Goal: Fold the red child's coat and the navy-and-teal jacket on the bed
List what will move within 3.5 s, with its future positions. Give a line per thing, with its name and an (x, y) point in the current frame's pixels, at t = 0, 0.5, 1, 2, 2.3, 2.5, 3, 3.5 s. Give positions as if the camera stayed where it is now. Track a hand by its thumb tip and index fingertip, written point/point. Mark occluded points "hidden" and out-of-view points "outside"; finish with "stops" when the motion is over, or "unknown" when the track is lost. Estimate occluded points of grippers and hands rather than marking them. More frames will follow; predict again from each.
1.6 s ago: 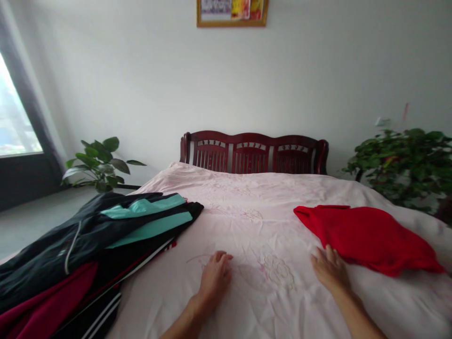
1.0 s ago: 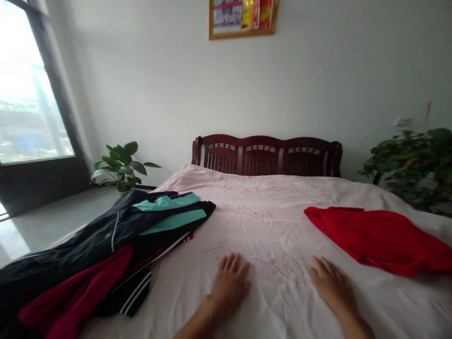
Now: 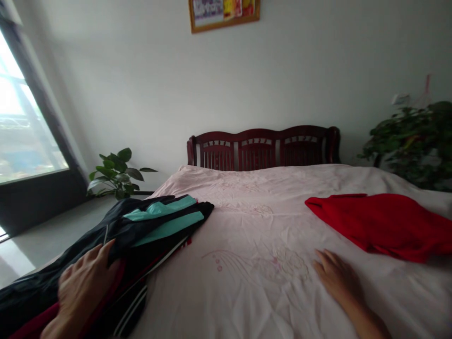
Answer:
navy-and-teal jacket: (117, 235) hidden hidden (234, 259) (237, 255) (251, 243) (279, 257) (277, 259)
right hand: (318, 261)/(316, 252) (318, 260)/(316, 251) (318, 260)/(315, 251) (306, 293)/(286, 257) unknown

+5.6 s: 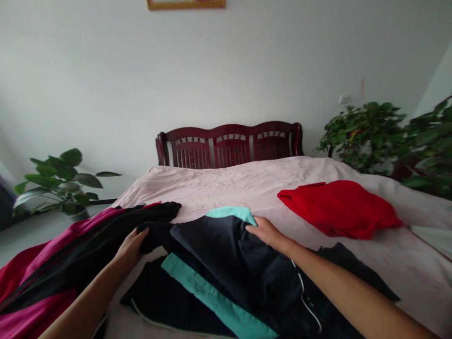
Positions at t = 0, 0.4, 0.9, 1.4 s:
navy-and-teal jacket: (240, 275) (246, 255) (236, 275) (247, 277)
left hand: (151, 227)/(153, 224) (165, 230)/(163, 229) (178, 259)/(176, 248) (197, 251)/(195, 242)
right hand: (246, 227)/(247, 227) (260, 203)/(257, 202) (231, 332)/(231, 329) (276, 224)/(278, 229)

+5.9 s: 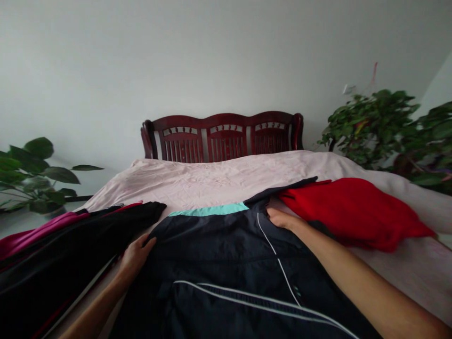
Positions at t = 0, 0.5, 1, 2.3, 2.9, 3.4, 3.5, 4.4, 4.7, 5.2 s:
navy-and-teal jacket: (230, 268) (226, 268) (225, 269) (231, 283) (232, 299) (233, 331) (235, 325) (233, 311) (231, 276) (236, 259)
left hand: (157, 238)/(157, 237) (148, 237)/(146, 236) (179, 238)/(178, 227) (157, 265)/(158, 247) (126, 318)/(134, 286) (119, 331)/(129, 301) (118, 331)/(130, 302) outside (97, 335)/(109, 324) (146, 280)/(153, 266)

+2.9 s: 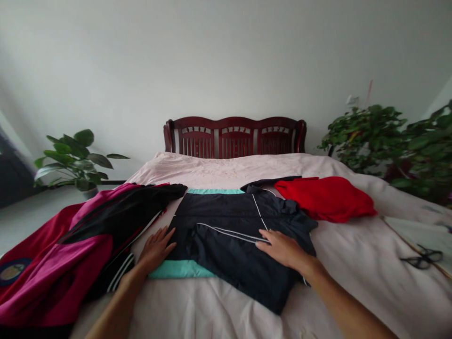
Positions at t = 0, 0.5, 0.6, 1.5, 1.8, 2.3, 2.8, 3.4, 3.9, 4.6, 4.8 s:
navy-and-teal jacket: (237, 235) (237, 241) (238, 240) (237, 240) (237, 221) stops
left hand: (172, 243)/(174, 230) (170, 246)/(172, 235) (170, 246)/(173, 236) (155, 281)/(169, 271) (165, 239)/(168, 238) (183, 224)/(186, 219) (214, 214)/(217, 210) (187, 212)/(194, 210) (202, 202)/(203, 197) (182, 180)/(182, 177) (167, 214)/(167, 212)
right hand: (261, 241)/(260, 231) (269, 272)/(260, 275) (267, 274)/(255, 273) (290, 268)/(285, 266) (283, 218)/(279, 220) (280, 230)/(283, 233) unknown

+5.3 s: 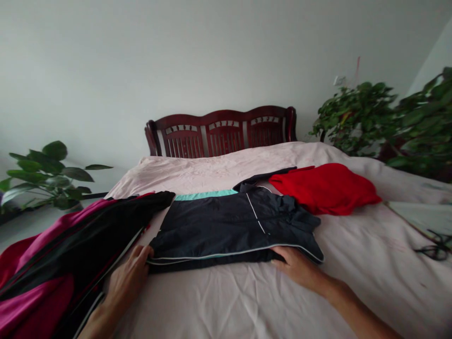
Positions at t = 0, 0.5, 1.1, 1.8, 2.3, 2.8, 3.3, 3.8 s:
navy-and-teal jacket: (233, 228) (231, 230) (229, 228) (236, 228) (236, 235) stops
left hand: (143, 262)/(151, 257) (147, 260)/(153, 251) (149, 268)/(155, 256) (142, 282)/(158, 269) (175, 263)/(187, 252) (188, 262)/(188, 242) (161, 256)/(164, 244) (160, 288)/(163, 278)
right hand: (272, 260)/(261, 244) (306, 255)/(300, 245) (305, 245)/(294, 240) (325, 253)/(305, 241) (272, 244)/(261, 229) (245, 254)/(239, 237) (257, 249)/(254, 234) (248, 268)/(244, 258)

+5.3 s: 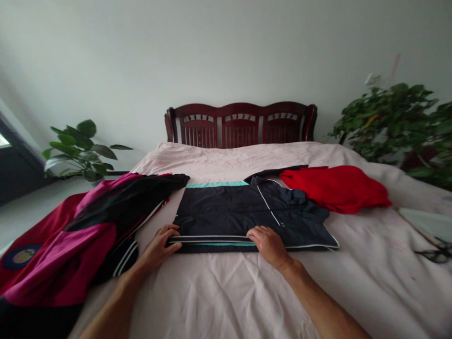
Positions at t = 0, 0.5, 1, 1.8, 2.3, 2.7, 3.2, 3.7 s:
left hand: (179, 240)/(179, 239) (179, 240)/(178, 243) (185, 231)/(184, 233) (204, 218)/(199, 207) (196, 210)/(189, 203) (195, 206)/(190, 204) (183, 199)/(180, 197) (183, 194)/(185, 198)
right hand: (249, 235)/(248, 238) (250, 234)/(249, 239) (253, 227)/(250, 235) (285, 211)/(283, 204) stops

